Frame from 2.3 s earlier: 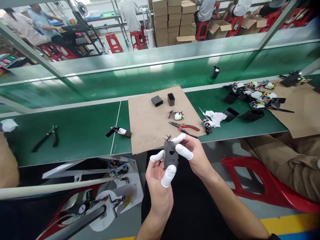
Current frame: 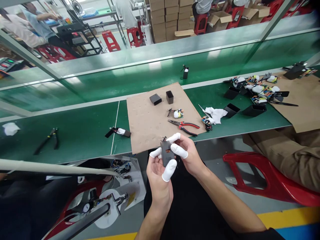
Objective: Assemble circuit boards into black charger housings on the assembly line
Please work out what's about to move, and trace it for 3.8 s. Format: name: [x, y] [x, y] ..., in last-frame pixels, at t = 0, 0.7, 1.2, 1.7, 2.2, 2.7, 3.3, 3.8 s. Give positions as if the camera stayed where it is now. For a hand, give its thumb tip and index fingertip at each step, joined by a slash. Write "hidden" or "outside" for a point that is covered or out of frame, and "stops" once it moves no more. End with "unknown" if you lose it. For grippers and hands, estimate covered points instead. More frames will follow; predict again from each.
black charger with loose plug cap: [167, 152] [146, 129] [149, 129] [154, 131] [159, 133] [161, 131] [173, 133] [157, 129]
left hand: [174, 159]/[163, 151] [151, 131]/[143, 126] [141, 140]/[135, 139] [140, 138]/[136, 137] [141, 137]/[137, 137] [142, 137]/[138, 137] stops
right hand: [169, 146]/[170, 144] [171, 140]/[171, 139] [154, 134]/[147, 129] [160, 138]/[153, 132] [162, 138]/[157, 134] [164, 137]/[160, 133] [179, 134]/[171, 129] [162, 134]/[158, 127]

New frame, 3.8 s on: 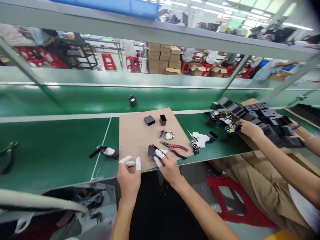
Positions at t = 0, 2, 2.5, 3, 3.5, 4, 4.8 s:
black charger with loose plug cap: [153, 151] [162, 147] [154, 147] [144, 148] [139, 151] [125, 155] [113, 154]
dark gray charger housing: [150, 120] [150, 120] [150, 120] [133, 123] [108, 126] stops
black charger housing: [163, 120] [163, 120] [163, 120] [143, 123] [117, 136] stops
red-handled pliers: [174, 148] [174, 148] [174, 148] [174, 148] [170, 149] [148, 152] [141, 151]
cardboard sheet loaded with black housings: [260, 121] [260, 121] [260, 121] [260, 121] [260, 121] [260, 121] [172, 122]
right hand: [157, 157]/[155, 149] [159, 153]/[163, 145] [164, 130]/[169, 120] [136, 129]/[137, 118] [168, 151]/[169, 144] [148, 156]/[150, 152] [163, 143]/[160, 143]

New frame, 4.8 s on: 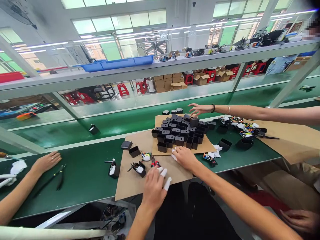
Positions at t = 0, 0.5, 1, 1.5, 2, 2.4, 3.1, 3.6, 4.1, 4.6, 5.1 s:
red-handled pliers: [155, 164] hidden hidden hidden [143, 165] stops
cardboard sheet loaded with black housings: [180, 134] [178, 139] [178, 142] [174, 144] stops
circuit board with colorful components: [210, 159] [210, 159] [210, 159] [213, 159] [216, 160] [229, 163] [213, 160] stops
bunch of black charger housings: [173, 111] [173, 111] [173, 111] [173, 111] [173, 111] [173, 111] [173, 111] [133, 117] [129, 118] [126, 119] [119, 118]
left hand: [164, 179]/[164, 171] [155, 175]/[160, 172] [150, 173]/[151, 173] [155, 174]/[155, 170] [160, 166]/[159, 166] [160, 171]/[162, 168] [136, 135]/[136, 133] [137, 124]/[135, 122] [126, 119]/[124, 117] [125, 119]/[124, 119] [121, 118]/[121, 119]
right hand: [176, 155]/[173, 155] [174, 160]/[171, 162] [175, 168]/[170, 168] [200, 168]/[201, 163] [218, 164]/[221, 159] [239, 169]/[241, 165] [183, 133]/[183, 130] [143, 125]/[144, 123] [141, 119]/[141, 115] [132, 117]/[134, 115] [123, 116]/[126, 116]

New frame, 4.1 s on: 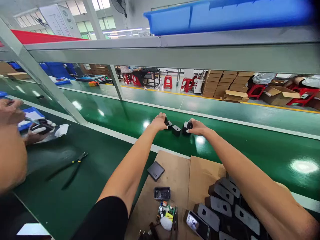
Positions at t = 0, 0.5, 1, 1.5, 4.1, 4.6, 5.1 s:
bunch of black charger housings: [177, 128] [170, 126] [164, 125] [173, 160] [176, 171] stops
left hand: [168, 123]/[166, 118] [165, 121]/[164, 120] [162, 120]/[161, 120] unknown
right hand: [186, 130]/[188, 125] [175, 122]/[179, 121] [167, 120]/[170, 120] [174, 151]/[179, 149] unknown

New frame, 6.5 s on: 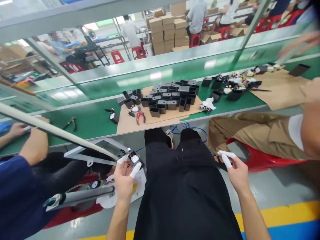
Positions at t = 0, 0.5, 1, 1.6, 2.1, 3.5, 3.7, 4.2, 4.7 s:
black charger with loose plug cap: [135, 160] [150, 160] [164, 150] [197, 136] [230, 132] [167, 106] [163, 108] [153, 100] [154, 98]
left hand: [141, 163]/[130, 155] [158, 164]/[151, 157] [170, 155]/[163, 148] [200, 143]/[195, 131] [235, 134]/[228, 125] [159, 107]/[164, 101] [156, 110]/[160, 103] [146, 105]/[151, 99] [145, 106]/[149, 103]
right hand: [222, 156]/[220, 152] [191, 148]/[191, 145] [206, 152]/[207, 151] [217, 227]/[216, 230] [242, 230]/[241, 233] [187, 105]/[184, 101] [183, 105]/[180, 101] [153, 103]/[154, 82] [152, 99]/[156, 84]

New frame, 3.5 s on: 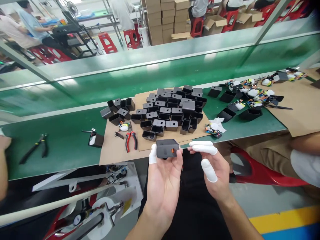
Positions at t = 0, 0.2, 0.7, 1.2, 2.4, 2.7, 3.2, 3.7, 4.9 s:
black charger with loose plug cap: [167, 149] [161, 150] [142, 158] [142, 150] [93, 181] [87, 184] [73, 161] [83, 162] [98, 120]
left hand: [156, 149]/[164, 141] [151, 152]/[158, 139] [135, 159]/[144, 141] [132, 164]/[141, 147] [131, 176]/[106, 179] [122, 175]/[105, 179] [110, 182]/[92, 184] [110, 187]/[102, 187] [102, 160]/[86, 155]
right hand: [200, 159]/[194, 149] [194, 162]/[189, 151] [146, 172]/[146, 142] [144, 163]/[152, 135] [134, 175]/[121, 170] [123, 177]/[108, 169] [97, 160]/[92, 161] [101, 160]/[100, 161] [111, 115]/[122, 105]

